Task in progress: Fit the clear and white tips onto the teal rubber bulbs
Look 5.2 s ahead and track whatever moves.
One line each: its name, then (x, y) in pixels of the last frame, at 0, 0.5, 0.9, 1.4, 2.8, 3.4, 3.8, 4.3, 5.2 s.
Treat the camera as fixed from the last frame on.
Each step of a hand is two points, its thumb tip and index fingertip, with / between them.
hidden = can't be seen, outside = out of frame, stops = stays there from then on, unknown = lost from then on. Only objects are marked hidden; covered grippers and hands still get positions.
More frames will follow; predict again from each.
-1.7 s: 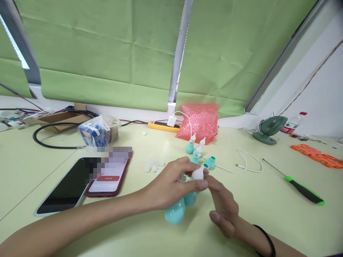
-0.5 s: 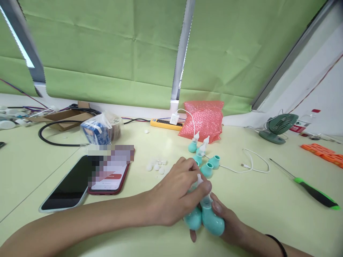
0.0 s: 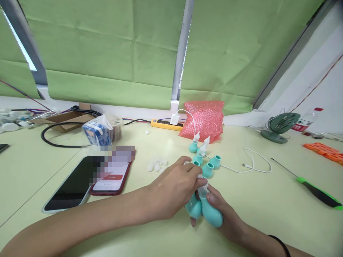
teal rubber bulb: (193, 207) (189, 225) (188, 219) (187, 216) (187, 205) (189, 204) (189, 207) (190, 201) (191, 200)
teal rubber bulb with clear collar: (212, 213) (211, 229) (209, 225) (207, 222) (206, 212) (210, 215) (208, 220) stops
white pointed tip: (201, 178) (171, 157) hidden hidden hidden hidden hidden hidden hidden
white pointed tip: hidden (176, 187) (178, 184) (181, 173) hidden hidden hidden hidden hidden
clear plastic connector tip: hidden (181, 199) (182, 194) (183, 189) (188, 186) (181, 183) hidden hidden (188, 184)
left hand: (201, 183)/(200, 190) (174, 160)/(175, 158) (168, 163)/(172, 162) (195, 176)/(175, 179) (197, 173)/(192, 184) (183, 185)/(190, 187) (182, 193)/(186, 189) (179, 195)/(181, 197) (181, 183)/(184, 187)
right hand: (205, 193)/(192, 190) (203, 216)/(185, 213) (205, 219)/(192, 212) (200, 212)/(189, 205) (194, 213)/(196, 204) (200, 190)/(193, 192) (194, 198)/(192, 196) (197, 196)/(193, 192) (196, 199)/(193, 193)

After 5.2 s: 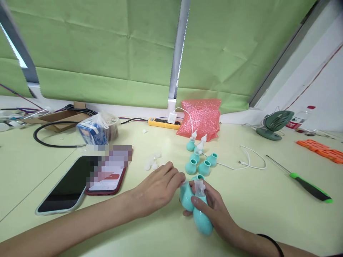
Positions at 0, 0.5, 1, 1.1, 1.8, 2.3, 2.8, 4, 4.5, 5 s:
teal rubber bulb: (187, 198) (192, 195) (190, 196) (190, 196) (189, 197) (188, 197) (188, 197) (188, 197) (190, 198) (190, 215)
clear plastic connector tip: (184, 182) (189, 176) (187, 178) (186, 178) (185, 180) (183, 180) (183, 180) (183, 182) (180, 188) (177, 184)
small white valve piece: hidden (169, 155) (159, 154) (159, 153) (161, 151) (161, 149) (163, 149) hidden hidden hidden
left hand: (177, 182)/(180, 186) (169, 154)/(169, 157) (162, 153)/(161, 152) (162, 152)/(161, 149) (163, 152)/(161, 147) (162, 151)/(165, 147) (163, 151)/(167, 149) (156, 164)/(162, 161) (187, 201)/(174, 198) (185, 210)/(175, 211)
right hand: (192, 197)/(189, 191) (199, 196)/(198, 193) (196, 198)/(193, 190) (196, 198)/(191, 189) (194, 198)/(189, 189) (194, 200)/(189, 188) (193, 200)/(188, 189) (193, 200)/(189, 188) (189, 207)/(188, 192) (188, 225)/(187, 210)

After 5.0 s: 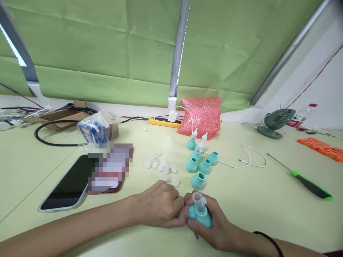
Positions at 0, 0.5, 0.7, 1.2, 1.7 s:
teal rubber bulb: (191, 212) (184, 236) (184, 224) (182, 219) (181, 219)
teal rubber bulb with clear collar: (203, 218) (207, 238) (205, 227) (202, 225) (201, 224)
clear plastic connector tip: (178, 182) (175, 178) (155, 164) (134, 176) hidden
left hand: (186, 207)/(176, 209) (179, 164)/(167, 182) (161, 166)/(156, 163) (150, 169)/(154, 168) (133, 180)/(138, 179)
right hand: (189, 223)/(188, 208) (193, 248)/(184, 227) (192, 240)/(183, 218) (190, 231)/(181, 215) (188, 229)/(180, 215)

